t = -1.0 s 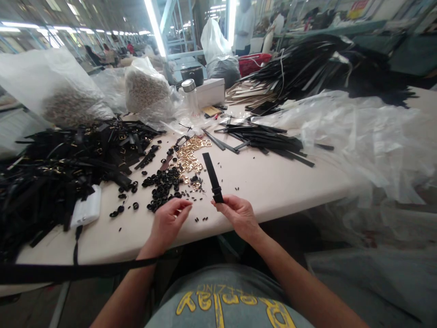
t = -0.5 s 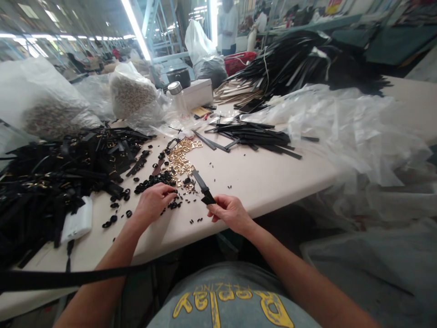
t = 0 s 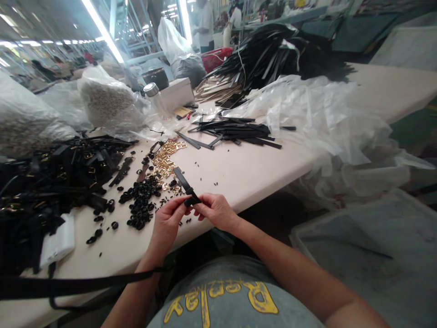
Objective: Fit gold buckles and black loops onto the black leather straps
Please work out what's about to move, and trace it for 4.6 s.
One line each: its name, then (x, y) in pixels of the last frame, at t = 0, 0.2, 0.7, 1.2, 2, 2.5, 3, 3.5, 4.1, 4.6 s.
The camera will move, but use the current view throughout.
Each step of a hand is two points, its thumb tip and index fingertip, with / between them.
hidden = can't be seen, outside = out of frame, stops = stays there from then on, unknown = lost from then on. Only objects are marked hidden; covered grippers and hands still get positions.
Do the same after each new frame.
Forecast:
black leather strap with buckle: (187, 187) (185, 190) (186, 192) (186, 196) (187, 189) (187, 186) (190, 188) (183, 197) (175, 194) (175, 197)
small black loop: (188, 202) (186, 202) (190, 203) (190, 208) (197, 205) (197, 204) (196, 200) (192, 202) stops
left hand: (187, 203)/(189, 198) (186, 203)/(185, 200) (186, 204)/(186, 201) (187, 210)/(187, 208) (195, 209)/(193, 207) (194, 209)/(195, 205) (193, 204)/(194, 197) (181, 197)/(180, 200) (190, 205)/(188, 198) (193, 207)/(192, 199)
right hand: (192, 205)/(193, 209) (192, 207)/(193, 211) (195, 212)/(195, 214) (194, 216)/(195, 219) (195, 214)/(192, 211) (198, 205)/(189, 207) (195, 206)/(192, 209) (198, 208)/(197, 214) stops

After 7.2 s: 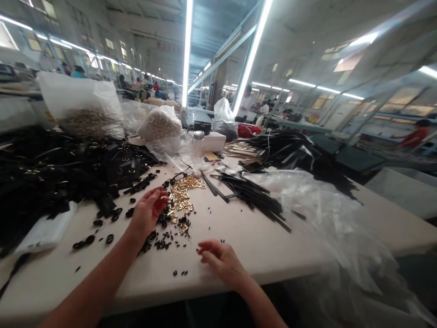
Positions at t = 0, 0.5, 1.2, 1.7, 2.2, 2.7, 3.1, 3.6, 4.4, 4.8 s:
black leather strap: hidden hidden (215, 181) (214, 185) (203, 196) (201, 198) (196, 202) (202, 186) (200, 200) (200, 203)
left hand: (160, 191)/(161, 188) (198, 216)/(203, 212) (196, 210)/(200, 207) (193, 205)/(196, 204) (186, 194)/(184, 193) (188, 195)/(182, 189) (187, 195)/(184, 191) (197, 207)/(193, 205) (188, 197)/(184, 198) (189, 199)/(185, 199)
right hand: (203, 250)/(199, 245) (216, 189)/(217, 188) (222, 190)/(220, 190) (225, 185)/(222, 187) (216, 190)/(218, 195) (202, 198)/(201, 190) (194, 205)/(193, 201) (208, 183)/(201, 186) (194, 203)/(194, 199) (194, 205)/(194, 205)

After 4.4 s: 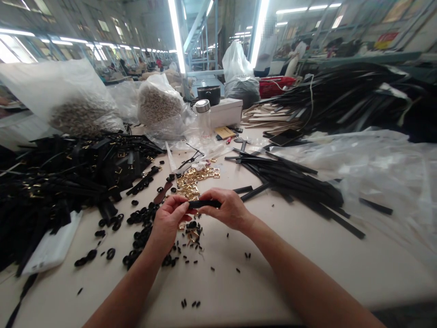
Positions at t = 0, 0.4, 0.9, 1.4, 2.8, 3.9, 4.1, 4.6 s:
black leather strap: (208, 203) (209, 207) (215, 200) (211, 202) (230, 207) (222, 205) (220, 206) (219, 210)
left hand: (189, 203)/(186, 202) (190, 205)/(188, 202) (196, 216)/(199, 220) (186, 203)/(187, 209) (192, 224)/(191, 220) (189, 202)/(185, 198) (191, 203)/(186, 202) (192, 203)/(189, 199)
right hand: (200, 208)/(200, 202) (201, 209)/(201, 209) (208, 202)/(211, 204) (202, 206)/(203, 202) (210, 206)/(210, 209) (205, 203)/(206, 205) (202, 205)/(204, 206) (198, 210)/(200, 211)

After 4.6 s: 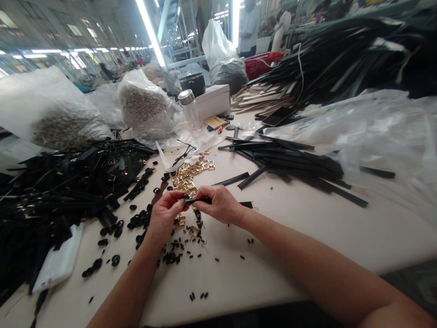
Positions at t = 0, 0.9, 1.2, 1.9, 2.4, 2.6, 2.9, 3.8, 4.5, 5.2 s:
black leather strap: (215, 201) (216, 199) (216, 200) (215, 200) (210, 201) (214, 194) (220, 191) (220, 193) (218, 191) (216, 194)
small black loop: (188, 201) (189, 199) (192, 200) (193, 203) (191, 203) (197, 195) (202, 191) (200, 193) hidden hidden
left hand: (186, 199)/(183, 195) (188, 201)/(185, 197) (192, 204)/(188, 200) (191, 201)/(187, 202) (188, 199)/(186, 196) (169, 192)/(169, 187) (162, 207)/(161, 207) (179, 213)/(180, 216) (192, 196)/(190, 195) (202, 204)/(201, 197)
right hand: (194, 204)/(196, 205) (196, 201)/(199, 203) (194, 203)/(194, 195) (193, 208)/(199, 202) (191, 206)/(194, 201) (200, 196)/(202, 197) (205, 192)/(207, 193) (202, 195)/(204, 195) (199, 191)/(201, 191) (198, 190)/(202, 190)

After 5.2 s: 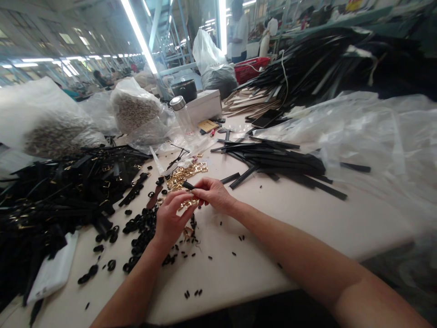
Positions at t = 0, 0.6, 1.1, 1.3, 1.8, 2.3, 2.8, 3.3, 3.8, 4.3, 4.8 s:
black leather strap: (208, 194) (208, 193) (203, 204) (207, 211) (203, 197) (205, 197) (204, 198) (201, 199) (202, 200) (203, 200) (193, 197)
gold buckle: (190, 200) (179, 195) (178, 195) (182, 195) (186, 194) (187, 197) (184, 201) (185, 199) (187, 201) (188, 201) (180, 198)
left hand: (194, 204)/(193, 198) (177, 194)/(176, 196) (170, 191)/(170, 194) (172, 193)/(172, 195) (181, 196)/(181, 193) (187, 201)/(184, 196) (181, 201)/(180, 197) (184, 201)/(184, 194) (187, 202)/(184, 201) (188, 207)/(187, 203) (178, 199)/(176, 197)
right hand: (191, 192)/(195, 191) (193, 192)/(195, 193) (186, 202)/(192, 204) (184, 200)/(191, 203) (188, 198)/(192, 200) (189, 201)/(190, 200) (193, 203)/(188, 202) (191, 204)/(189, 206) (186, 207)/(193, 209) (188, 208)/(199, 211) (196, 201)/(196, 205)

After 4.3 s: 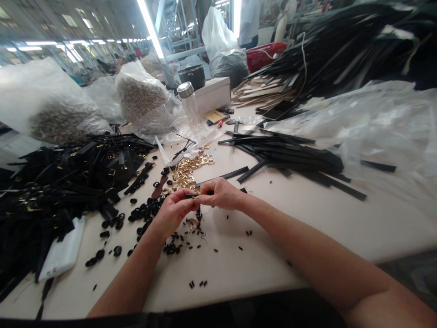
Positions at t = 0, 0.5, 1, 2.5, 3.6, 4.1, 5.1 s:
black leather strap: (211, 193) (200, 190) (199, 192) (198, 195) (188, 166) (192, 164) (189, 173)
gold buckle: (195, 193) (187, 190) (194, 192) (194, 197) (189, 169) (194, 167) (189, 173)
left hand: (195, 199)/(194, 195) (185, 191)/(182, 188) (192, 194)/(190, 192) (191, 198)/(191, 193) (199, 192)/(200, 198) (150, 178)/(151, 178) (181, 186)/(178, 183)
right hand: (194, 201)/(206, 203) (203, 193)/(203, 198) (201, 196)/(201, 199) (197, 188)/(206, 195) (192, 190)/(191, 190) (200, 181)/(204, 186) (197, 188)/(201, 191)

